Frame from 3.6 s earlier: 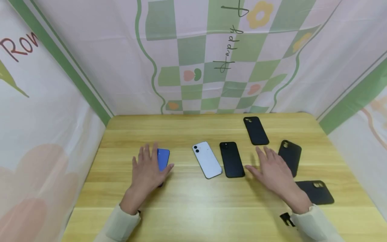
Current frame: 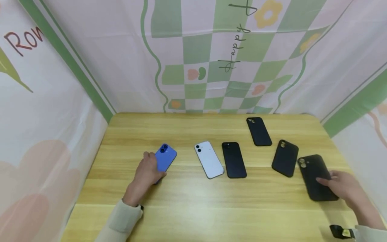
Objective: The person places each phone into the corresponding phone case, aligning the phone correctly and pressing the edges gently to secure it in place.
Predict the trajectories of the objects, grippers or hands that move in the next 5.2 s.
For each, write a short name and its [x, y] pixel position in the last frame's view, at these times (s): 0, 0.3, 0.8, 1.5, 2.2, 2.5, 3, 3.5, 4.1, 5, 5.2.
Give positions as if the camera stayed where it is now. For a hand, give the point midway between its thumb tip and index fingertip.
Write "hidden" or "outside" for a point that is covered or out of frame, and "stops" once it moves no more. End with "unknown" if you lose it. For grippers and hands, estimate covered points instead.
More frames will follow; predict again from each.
blue phone: [161, 162] [163, 162] [164, 162] [172, 156] [190, 156] [194, 156] [197, 156] [201, 157] stops
black phone case: [317, 177] [323, 169] [319, 158] [287, 144] [254, 137] [238, 136] [214, 137] [205, 142] [201, 148] [200, 153] [200, 153]
left hand: [167, 165] [168, 164] [170, 158] [179, 148] [197, 148] [200, 146] [195, 141] [200, 139] [204, 141] [204, 143] [204, 144]
right hand: [328, 178] [334, 173] [332, 155] [294, 142] [268, 138] [247, 134] [225, 134] [213, 137] [210, 143] [211, 148] [215, 147]

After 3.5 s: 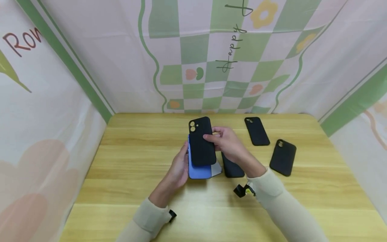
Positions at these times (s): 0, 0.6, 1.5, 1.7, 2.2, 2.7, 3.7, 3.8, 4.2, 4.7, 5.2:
blue phone: [199, 157] [200, 157] [200, 156] [199, 156] [201, 158] [203, 158] stops
black phone case: [202, 141] [199, 147] [198, 152] [198, 152] [201, 156] [203, 158] stops
left hand: [198, 139] [202, 141] [202, 143] [202, 144] [204, 146] [207, 147] [211, 151] stops
right hand: [211, 136] [208, 143] [209, 147] [213, 146] [214, 133] [209, 136] [211, 136] [211, 136] [212, 140] [213, 140] [216, 141]

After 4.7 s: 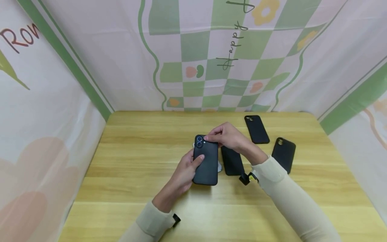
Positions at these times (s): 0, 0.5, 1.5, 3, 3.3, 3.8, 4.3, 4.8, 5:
blue phone: [206, 160] [204, 158] [206, 160] [201, 152] [201, 152] [200, 155] [198, 150] [195, 148] [195, 148]
black phone case: [206, 160] [204, 158] [206, 160] [201, 152] [201, 152] [200, 155] [198, 150] [195, 148] [195, 148]
left hand: [212, 151] [211, 150] [212, 155] [206, 148] [207, 148] [206, 147] [203, 142] [200, 139] [200, 139]
right hand: [213, 139] [216, 139] [219, 140] [217, 151] [217, 152] [216, 154] stops

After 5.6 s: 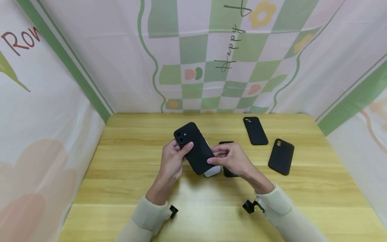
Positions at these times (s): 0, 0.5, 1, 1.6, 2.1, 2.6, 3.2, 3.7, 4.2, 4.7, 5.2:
blue phone: [195, 148] [194, 148] [198, 154] [194, 144] [192, 140] [190, 138] [190, 138] [190, 137] [190, 137] [189, 138] [188, 149]
black phone case: [195, 148] [194, 148] [198, 154] [194, 144] [192, 140] [190, 138] [190, 138] [190, 137] [190, 137] [189, 138] [188, 149]
left hand: [199, 139] [199, 139] [202, 146] [196, 137] [193, 134] [192, 132] [192, 132] [190, 131] [193, 134] [192, 137] [191, 144]
right hand: [216, 157] [216, 157] [221, 158] [218, 148] [213, 149] [211, 148] [212, 152] [212, 151] [211, 149] [211, 151] [206, 148]

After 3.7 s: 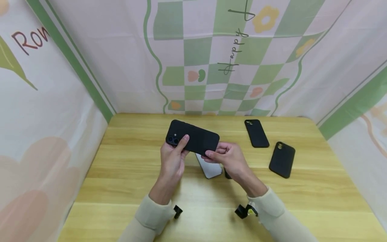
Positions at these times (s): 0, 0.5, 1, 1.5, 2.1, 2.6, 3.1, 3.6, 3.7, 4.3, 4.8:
blue phone: [192, 138] [193, 138] [191, 138] [190, 149] [173, 155] [164, 158] [162, 160] stops
black phone case: [192, 138] [193, 138] [191, 138] [190, 149] [173, 155] [164, 158] [162, 160] stops
left hand: [193, 132] [195, 134] [194, 137] [193, 145] [177, 149] [169, 154] [167, 156] [166, 157] [166, 157] [164, 156] [163, 155]
right hand: [214, 152] [212, 150] [213, 152] [208, 148] [187, 157] [178, 160] [176, 165] stops

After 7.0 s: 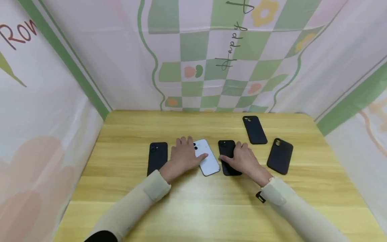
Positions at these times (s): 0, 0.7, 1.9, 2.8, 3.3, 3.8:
white phone: [205, 157] [205, 157] [203, 160] [200, 160] [196, 158] [197, 158]
left hand: [206, 146] [213, 150] [212, 154] [209, 159] [206, 160] [206, 158]
right hand: [238, 149] [236, 159] stops

